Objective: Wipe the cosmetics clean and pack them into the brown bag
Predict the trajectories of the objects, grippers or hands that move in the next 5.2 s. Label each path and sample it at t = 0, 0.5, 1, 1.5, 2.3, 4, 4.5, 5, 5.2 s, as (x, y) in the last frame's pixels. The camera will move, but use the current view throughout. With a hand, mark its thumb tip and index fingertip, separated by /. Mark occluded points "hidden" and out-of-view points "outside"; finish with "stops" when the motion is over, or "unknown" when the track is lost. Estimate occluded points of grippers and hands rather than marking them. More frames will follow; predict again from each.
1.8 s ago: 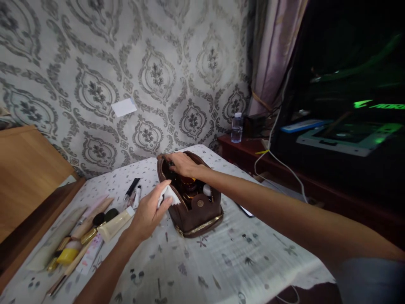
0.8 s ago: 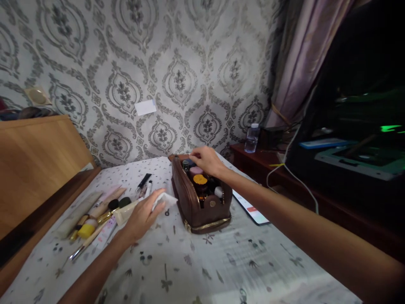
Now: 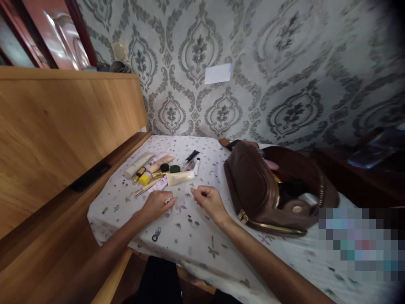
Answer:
white wipe: (170, 204) (171, 206) (171, 204) (170, 206) (172, 207) hidden (168, 203) (172, 187) (178, 201)
cream tube with white cap: (180, 177) (180, 177) (180, 177) (180, 177) (180, 177) (180, 177) (180, 177) (181, 180) (185, 185)
right hand: (189, 188)/(197, 202) (265, 151)/(254, 146) (252, 153)/(246, 151) (252, 152)/(252, 154) (256, 147)/(253, 151) (193, 265)/(156, 260) unknown

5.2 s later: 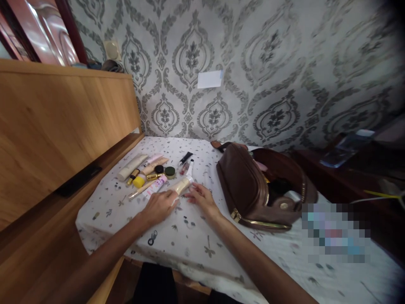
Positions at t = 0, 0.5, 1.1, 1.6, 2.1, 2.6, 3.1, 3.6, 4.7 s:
white wipe: (175, 203) (185, 193) (184, 191) (184, 186) (177, 195) (172, 201) (179, 195) (173, 193) (174, 205)
cream tube with white cap: (182, 186) (187, 182) (184, 196) (183, 201) (187, 202) (189, 204) (194, 200) (189, 197) (185, 198)
left hand: (176, 198)/(176, 199) (183, 187)/(185, 180) (187, 189)/(184, 174) (185, 182)/(181, 180) (179, 174)/(185, 174) (185, 181)/(183, 190) (184, 180)/(182, 189) (168, 168)/(173, 168) (182, 179)/(175, 197)
right hand: (189, 187)/(190, 184) (189, 185)/(189, 180) (191, 183)/(186, 179) (184, 196)/(181, 178) (185, 202)/(181, 187) (180, 209)/(181, 196) (186, 194)/(188, 192) (185, 193)/(181, 193) (181, 203)/(179, 192)

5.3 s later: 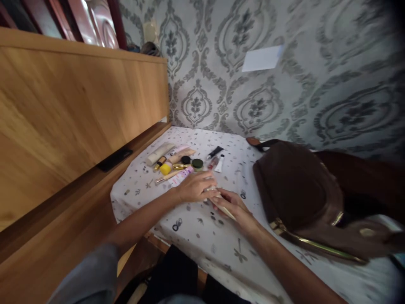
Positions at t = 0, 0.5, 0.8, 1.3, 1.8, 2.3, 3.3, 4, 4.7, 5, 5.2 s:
white wipe: (209, 189) (195, 200) (209, 191) (228, 178) (238, 188) (224, 189) (235, 204) (223, 180) (232, 192) (247, 214) (229, 181)
cream tube with white cap: (220, 205) (212, 198) (220, 198) (225, 198) (232, 193) (231, 192) (245, 202) (236, 195) (240, 198) (249, 192) (234, 190)
left hand: (220, 193)/(216, 190) (213, 177)/(204, 189) (208, 161)/(208, 172) (229, 185)/(233, 172) (227, 190)/(242, 187) (227, 176)/(231, 175) (241, 190)/(248, 191) (228, 163)/(230, 160) (230, 175)/(238, 170) (246, 202)/(253, 196) (229, 172)/(230, 169)
right hand: (211, 198)/(208, 198) (208, 201)/(207, 192) (216, 189)/(215, 184) (226, 183)/(221, 180) (233, 179)/(223, 178) (239, 175)/(227, 179) (240, 177)/(233, 187) (237, 177)/(231, 178) (237, 177)/(229, 182) (246, 174)/(239, 181) (242, 176)/(234, 176)

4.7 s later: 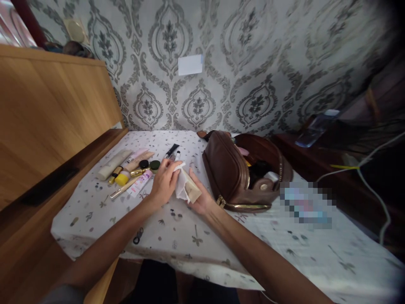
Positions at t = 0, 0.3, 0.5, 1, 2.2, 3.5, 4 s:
white wipe: (181, 184) (194, 200) (178, 175) (173, 207) (220, 154) (223, 151) (223, 152)
cream tube with white cap: (190, 187) (196, 179) (183, 181) (186, 175) (268, 123) (233, 129) hidden
left hand: (177, 169)/(183, 163) (192, 190)/(197, 183) (176, 167)/(178, 164) (184, 181)/(183, 180) (234, 134)/(238, 135) (231, 137)/(235, 140) (231, 137)/(235, 142)
right hand: (186, 169)/(179, 175) (191, 165)/(187, 172) (186, 168)/(183, 169) (187, 172)/(191, 160) (264, 130)/(270, 120) (232, 129)/(232, 128) (232, 135)/(228, 139)

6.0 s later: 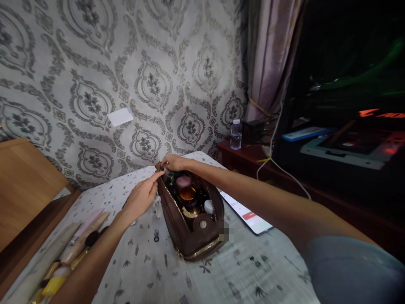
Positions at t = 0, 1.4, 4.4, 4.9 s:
white wipe: hidden hidden (67, 246) (90, 239)
pale pink tube with silver cap: (87, 225) (87, 225) (82, 224) (96, 216)
left hand: (156, 182)/(164, 172) (156, 185)/(164, 172) (84, 223)/(75, 226) (90, 230)/(91, 226)
right hand: (168, 170)/(163, 170) (169, 182)/(162, 178) (169, 211)/(167, 206) (120, 247)/(120, 240)

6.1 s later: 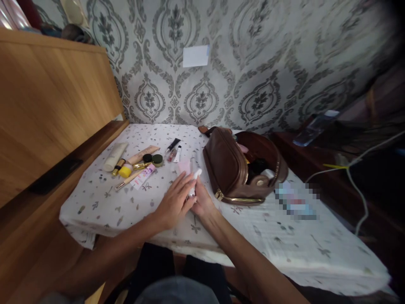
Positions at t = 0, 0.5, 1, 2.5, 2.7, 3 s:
white wipe: (194, 180) (184, 165) (177, 158) (186, 173) (191, 182) (182, 182)
pale pink tube with silver cap: (187, 176) (187, 188) (186, 184) (193, 194) (194, 193) (194, 191)
left hand: (194, 197)/(199, 182) (179, 176)/(187, 167) (174, 173)/(182, 165) (182, 189)/(193, 183) (184, 196)/(197, 190) (180, 187)/(190, 178)
right hand: (192, 170)/(184, 176) (187, 171)/(181, 175) (184, 173)/(180, 174) (188, 170)/(182, 175) stops

